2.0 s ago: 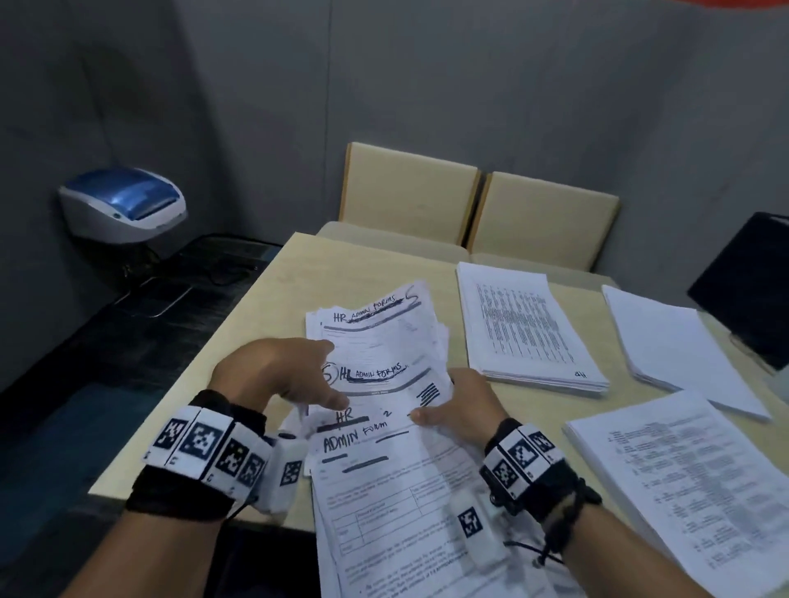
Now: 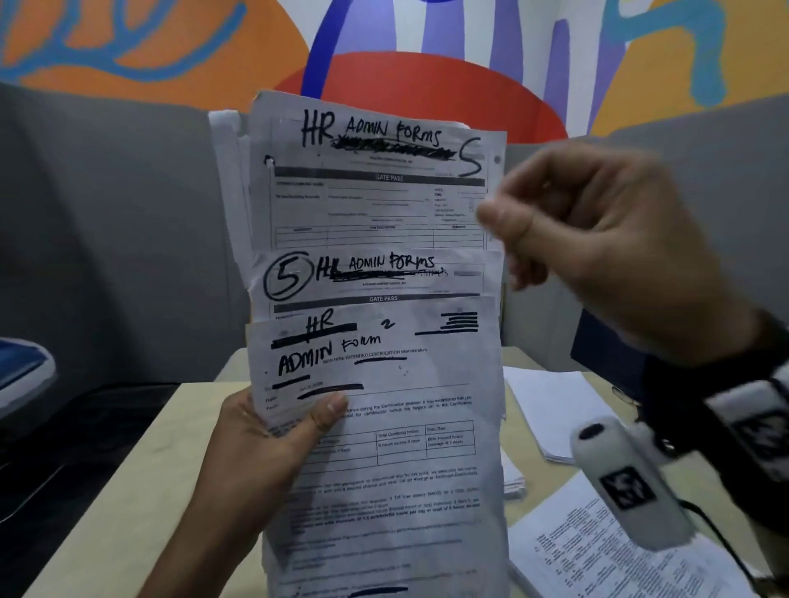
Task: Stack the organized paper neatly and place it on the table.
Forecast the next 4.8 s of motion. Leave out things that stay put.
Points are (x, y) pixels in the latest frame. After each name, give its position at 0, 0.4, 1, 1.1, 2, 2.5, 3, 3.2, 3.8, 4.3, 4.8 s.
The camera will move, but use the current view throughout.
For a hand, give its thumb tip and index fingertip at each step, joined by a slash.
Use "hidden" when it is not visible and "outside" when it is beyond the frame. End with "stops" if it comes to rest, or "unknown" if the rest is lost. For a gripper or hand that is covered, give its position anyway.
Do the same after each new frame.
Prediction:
stack of HR admin forms: hidden (385, 367) (495, 375) (518, 370) (426, 240) (416, 271) (492, 314) (524, 299) (402, 349) (382, 430) (370, 452)

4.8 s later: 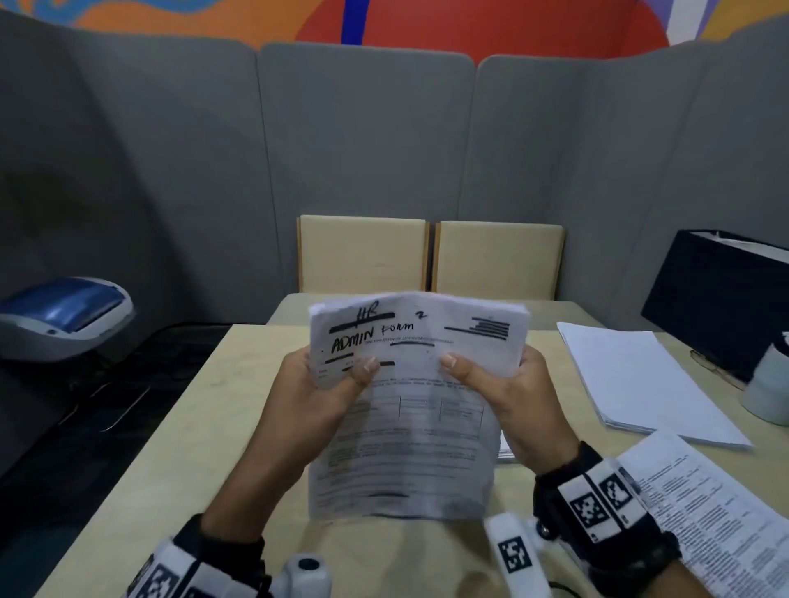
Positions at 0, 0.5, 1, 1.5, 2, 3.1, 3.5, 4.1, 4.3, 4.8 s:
stack of HR admin forms: (411, 407) (402, 415) (422, 460) (678, 467) (709, 550) (699, 543) (708, 576) outside (757, 533) (479, 318)
stack of sheets with dense printed text: (715, 518) (715, 518) (715, 518) (715, 518) (715, 518) outside outside outside outside hidden
left hand: (374, 360)/(375, 353) (370, 372)/(375, 353) (364, 442)/(376, 431) (588, 430)/(587, 424) (618, 513)/(597, 455) (600, 516)/(596, 499) (605, 539)/(590, 509) (632, 563)/(611, 513) (658, 519)/(596, 466) (420, 339)/(423, 334)
right hand: (451, 360)/(452, 342) (450, 350)/(452, 324) (464, 436)/(468, 406) (736, 480)/(731, 463) outside (739, 562)/(758, 550) outside outside outside (521, 349)/(522, 333)

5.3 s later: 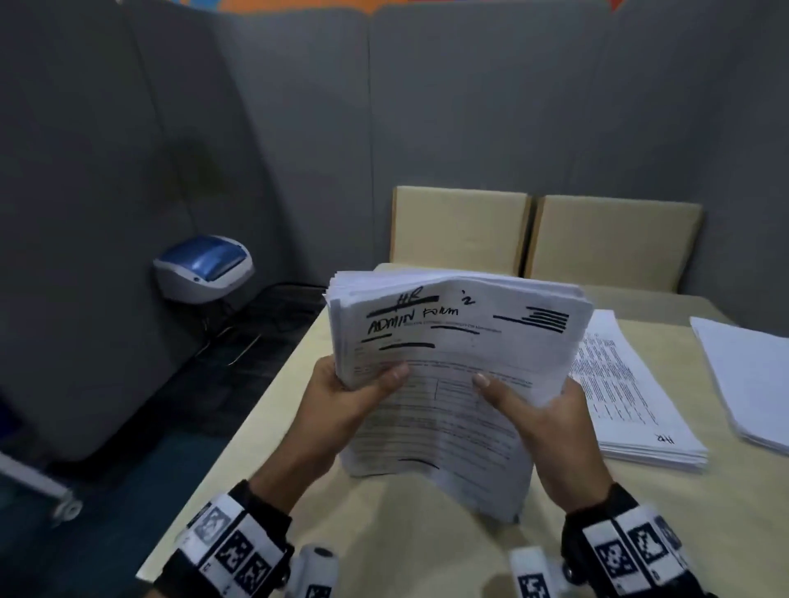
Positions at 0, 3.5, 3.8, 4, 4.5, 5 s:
stack of HR admin forms: (446, 388) hidden (376, 329) (513, 296) (579, 376) (564, 375)
stack of blank white sheets: hidden (729, 289) (593, 344) (614, 378) hidden hidden
right hand: (485, 383)/(492, 356) (778, 352)/(774, 326) (631, 384)/(632, 366) (617, 404)/(649, 406) (646, 366)/(670, 391) (615, 366)/(633, 376)

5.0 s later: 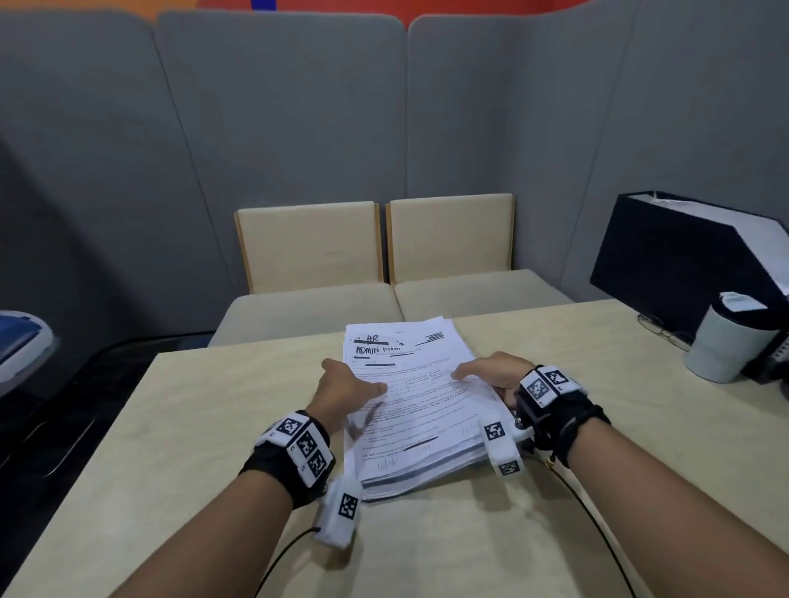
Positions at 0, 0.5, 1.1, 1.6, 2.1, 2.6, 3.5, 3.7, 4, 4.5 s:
stack of HR admin forms: (413, 397) (412, 378) (395, 363) (392, 347) (397, 363) (398, 366) (391, 340) (393, 346) (382, 344) (399, 351)
left hand: (383, 384)/(339, 371) (359, 364)/(367, 369) (361, 332)/(354, 314) (349, 296)/(349, 291) (353, 328)/(354, 317) (355, 342)/(359, 331) (368, 403)/(361, 378) (368, 403)/(360, 377) (360, 386)/(353, 374) (365, 398)/(338, 371)
right hand: (452, 376)/(470, 379) (455, 385)/(454, 358) (440, 336)/(454, 308) (435, 296)/(454, 274) (440, 313)/(452, 284) (434, 342)/(432, 325) (407, 390)/(414, 364) (412, 365)/(423, 343) (415, 362)/(432, 351) (427, 350)/(435, 337)

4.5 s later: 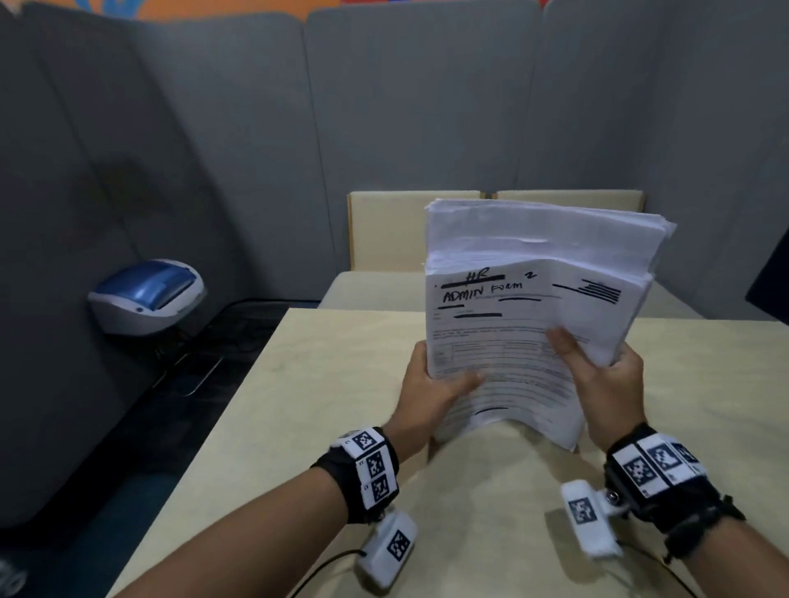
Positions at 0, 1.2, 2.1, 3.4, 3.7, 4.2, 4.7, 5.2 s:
stack of HR admin forms: (524, 333) (519, 327) (521, 335) (511, 314) (516, 312) (509, 393) stops
left hand: (483, 372)/(456, 344) (488, 367)/(480, 351) (489, 296)/(487, 281) (482, 358)/(471, 337) (471, 384)/(466, 363) (476, 441)/(471, 422) (489, 408)/(445, 395) (470, 390)/(449, 387)
right hand: (558, 336)/(565, 325) (532, 378)/(542, 356) (573, 283)/(573, 265) (530, 342)/(539, 325) (524, 381)/(531, 357) (539, 436)/(534, 409) (528, 420)/(559, 408) (542, 412)/(564, 426)

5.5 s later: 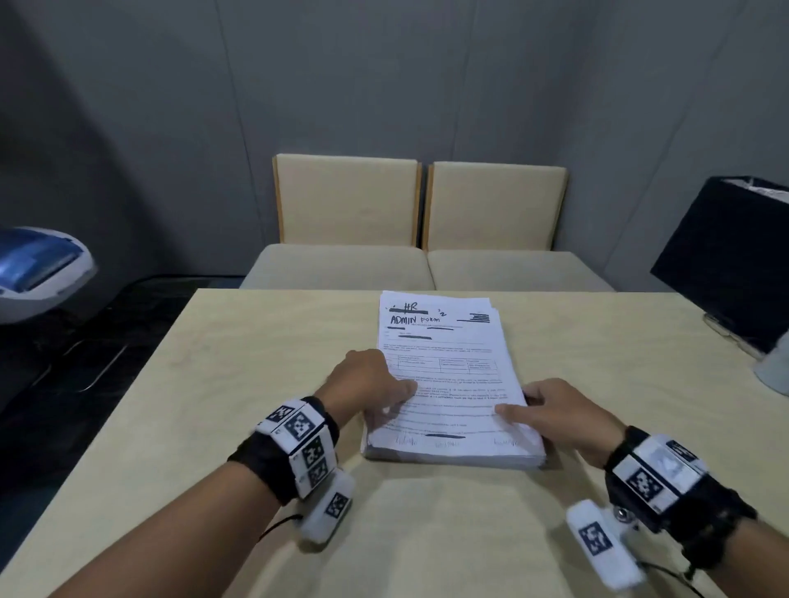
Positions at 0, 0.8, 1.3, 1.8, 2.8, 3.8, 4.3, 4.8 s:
stack of HR admin forms: (446, 379) (448, 365) (447, 362) (447, 355) (442, 360) stops
left hand: (412, 383)/(387, 390) (400, 482)/(377, 414) (396, 458)/(381, 407) (412, 466)/(377, 403) (448, 383)/(417, 341) (433, 331)/(406, 300) (431, 331)/(403, 300) (424, 333)/(417, 302)
right hand: (501, 410)/(505, 418) (512, 473)/(501, 397) (518, 465)/(510, 405) (523, 456)/(515, 398) (462, 396)/(472, 357) (463, 371)/(472, 352) (445, 328)/(454, 302) (445, 333)/(438, 307)

